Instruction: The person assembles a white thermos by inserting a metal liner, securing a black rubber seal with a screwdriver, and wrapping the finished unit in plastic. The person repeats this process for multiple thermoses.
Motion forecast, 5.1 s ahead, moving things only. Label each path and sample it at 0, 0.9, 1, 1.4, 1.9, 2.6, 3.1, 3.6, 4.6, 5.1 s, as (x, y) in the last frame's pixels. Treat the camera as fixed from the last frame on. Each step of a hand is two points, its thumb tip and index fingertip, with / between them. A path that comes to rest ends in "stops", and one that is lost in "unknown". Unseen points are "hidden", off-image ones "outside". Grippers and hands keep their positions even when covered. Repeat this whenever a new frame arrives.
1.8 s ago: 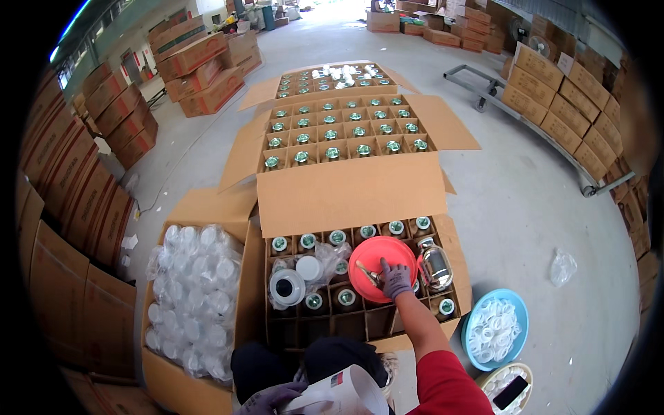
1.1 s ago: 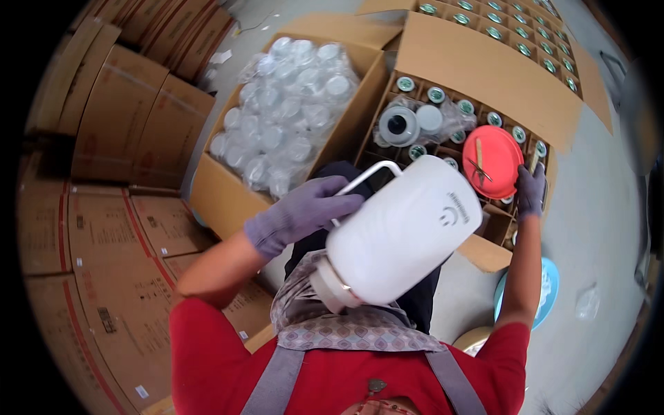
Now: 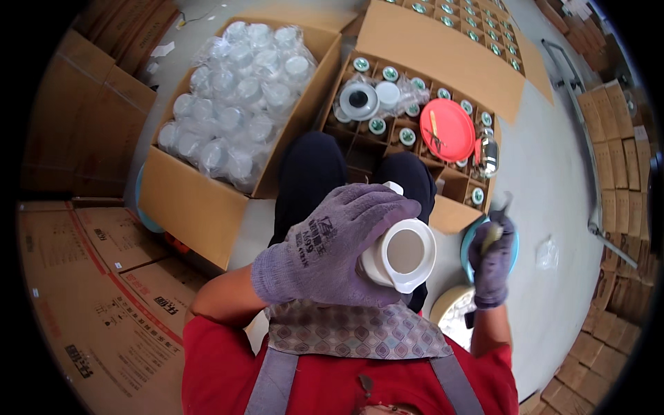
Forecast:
white thermos shell with handle: (392, 249) (371, 251) (369, 255) (366, 254) (374, 257) (372, 261) (369, 264) stops
trimming knife with taped handle: (495, 228) (454, 316) (446, 319) (439, 306) (431, 291) (429, 298) (428, 308) (430, 299) (418, 322) (417, 329)
left hand: (392, 287)/(416, 208) (395, 305)/(415, 255) (387, 319)/(417, 263) (391, 309)/(416, 268) (411, 306)/(432, 261) (407, 309)/(430, 264) (406, 313)/(431, 271) (405, 312)/(430, 270) (396, 318)/(426, 283) (397, 316)/(425, 280)
right hand: (486, 240)/(487, 216) (477, 334)/(454, 301) (465, 341)/(446, 304) (464, 327)/(446, 293) (454, 326)/(444, 293) (449, 333)/(440, 305) (445, 332)/(436, 307) (446, 333)/(440, 301) (427, 342)/(421, 312) (422, 340)/(416, 317)

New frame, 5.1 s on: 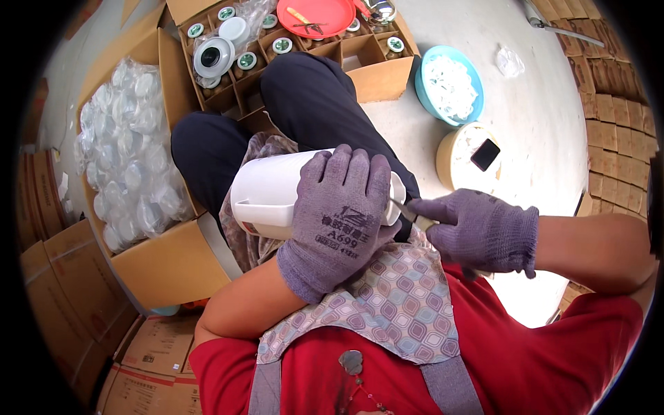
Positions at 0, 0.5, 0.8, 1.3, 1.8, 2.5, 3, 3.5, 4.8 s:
white thermos shell with handle: (309, 195) (309, 196) (308, 196) (306, 196) (306, 197) (305, 197) (285, 209) (284, 197) (296, 198)
trimming knife with taped handle: (420, 220) (401, 198) (410, 210) (399, 198) (421, 223) (452, 251) (445, 136) (401, 194) (444, 257)
right hand: (433, 231)/(410, 206) (438, 233)/(413, 196) (433, 234)/(419, 208) (438, 232)/(410, 193) (431, 236)/(411, 210) (447, 239)/(415, 222) (476, 159)/(443, 124) (439, 200)/(412, 179) (413, 243)/(391, 230)

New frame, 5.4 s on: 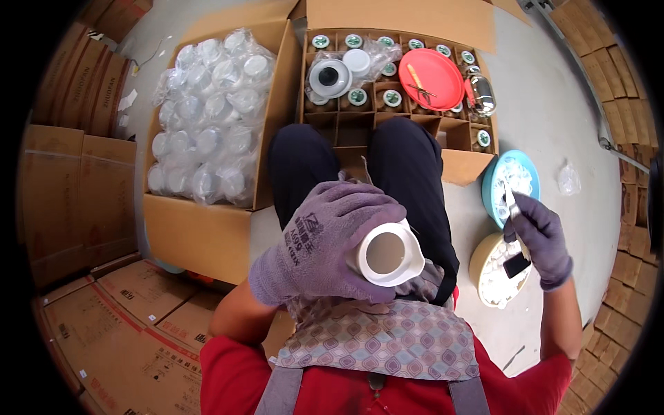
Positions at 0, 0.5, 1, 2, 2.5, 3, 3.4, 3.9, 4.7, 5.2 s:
white thermos shell with handle: (373, 244) (376, 238) (371, 237) (374, 247) (377, 238) (379, 235) (382, 240) (380, 241) (377, 235) (371, 221)
trimming knife with taped handle: (513, 207) (431, 227) (431, 244) (427, 287) (435, 272) (453, 251) (457, 283) (467, 281) (526, 195) (443, 198)
left hand: (387, 293)/(402, 214) (388, 288)/(405, 206) (394, 284)/(409, 205) (411, 300)/(430, 238) (420, 286)/(427, 223) (432, 278)/(440, 222) (434, 288)/(445, 236) (430, 290)/(441, 238) (400, 276)/(407, 206) (386, 263)/(391, 169)
right hand: (516, 228)/(507, 206) (456, 244)/(431, 226) (448, 251)/(434, 239) (457, 334)/(448, 304) (481, 279)/(451, 259) (497, 279)/(468, 248) (467, 300)/(460, 289) (479, 298)/(458, 278) (528, 224)/(515, 191) (476, 212)/(450, 182)

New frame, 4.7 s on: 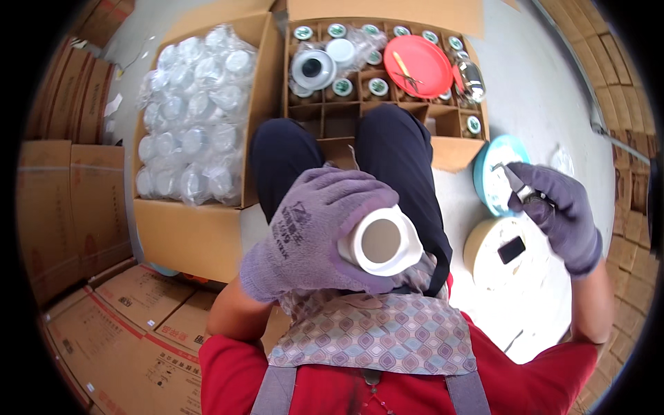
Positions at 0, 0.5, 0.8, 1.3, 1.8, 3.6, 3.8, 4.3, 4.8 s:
white thermos shell with handle: (363, 233) (356, 219) (350, 193) (310, 169) (338, 155) (394, 250) (407, 268) (424, 299) (374, 244)
trimming knife with taped handle: (522, 190) (430, 195) (453, 86) (387, 55) (362, 53) stops
shiny metal thermos liner: (470, 79) (470, 79) (470, 79) (470, 79) (471, 75) hidden (372, 267) (424, 277) hidden
left hand: (389, 274)/(393, 202) (373, 262)/(374, 164) (360, 232)/(361, 187) (296, 209)/(276, 182) (263, 163)/(267, 166) (399, 213)/(378, 213) (428, 230)/(403, 222) (459, 247)/(425, 242) (363, 243)/(363, 212)
right hand: (523, 218)/(509, 184) (468, 207)/(439, 175) (464, 111)/(452, 87) (386, 63)/(386, 59) (457, 79)/(460, 75) (432, 251)/(408, 218) (434, 248)/(417, 212) (442, 245)/(431, 207) (420, 239)/(413, 198)

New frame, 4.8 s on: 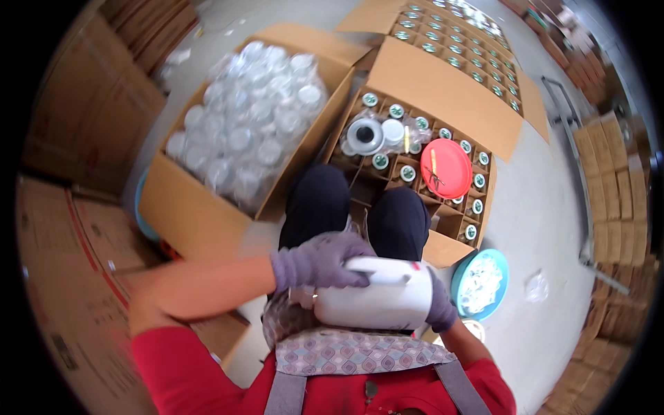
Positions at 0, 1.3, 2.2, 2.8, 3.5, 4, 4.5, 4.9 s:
white thermos shell with handle: (365, 294) (389, 229) (386, 260) (376, 280) (363, 289) (367, 286) (365, 277) (401, 274)
gray base cap with black center: (365, 135) (463, 176) (450, 251) (431, 273) (412, 288) (417, 282) (415, 275) (453, 269)
left hand: (366, 286)/(372, 264) (341, 236)/(338, 230) (358, 266)/(351, 257) (354, 283)/(352, 263) (353, 269)/(365, 251) (355, 273)/(360, 250) (349, 277)/(353, 259) (374, 295)/(368, 281)
right hand: (398, 304)/(404, 271) (458, 222)/(471, 202) (432, 309)/(454, 257) (426, 337)/(436, 240) (415, 333)/(407, 275) (451, 303)/(436, 275) (425, 305)/(425, 245) (439, 247)/(446, 207)

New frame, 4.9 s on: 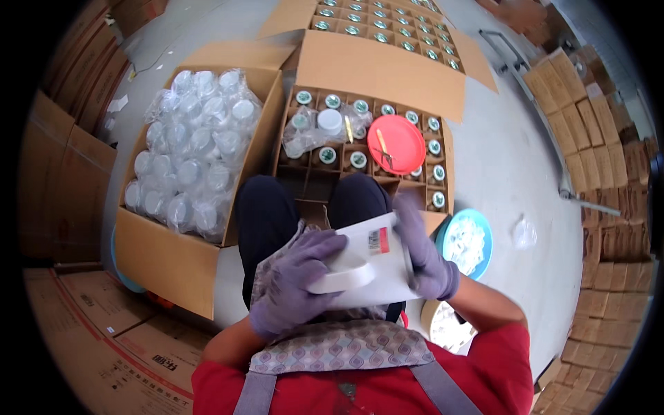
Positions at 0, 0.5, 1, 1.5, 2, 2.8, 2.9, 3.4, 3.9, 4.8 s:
white thermos shell with handle: (361, 265) (363, 265) (334, 264) (332, 221) (337, 205) (338, 264) (341, 274) (350, 272) (333, 288) (307, 217)
gray base cap with black center: (408, 249) (401, 249) (361, 239) (355, 206) (358, 195) (380, 259) (382, 267) (386, 257) (374, 289) (310, 167)
dark metal pronged wrench: (387, 157) (387, 157) (387, 157) (387, 157) (391, 166) (404, 235) (406, 251) (389, 252) (387, 269) (406, 150)
left hand: (340, 292)/(330, 281) (354, 295)/(353, 277) (322, 274)/(308, 274) (300, 226)/(298, 228) (304, 206)/(311, 207) (315, 235)/(332, 227) (318, 247)/(334, 234) (322, 286)/(315, 280) (311, 265)/(325, 248) (300, 203)/(297, 198)
right hand: (390, 229)/(388, 186) (387, 224)/(375, 208) (353, 260)/(337, 227) (393, 146)/(397, 143) (391, 168)/(396, 157) (410, 256)/(391, 237) (411, 272)/(394, 257) (390, 246)/(387, 249) (407, 284)/(391, 287) (418, 208)/(420, 204)

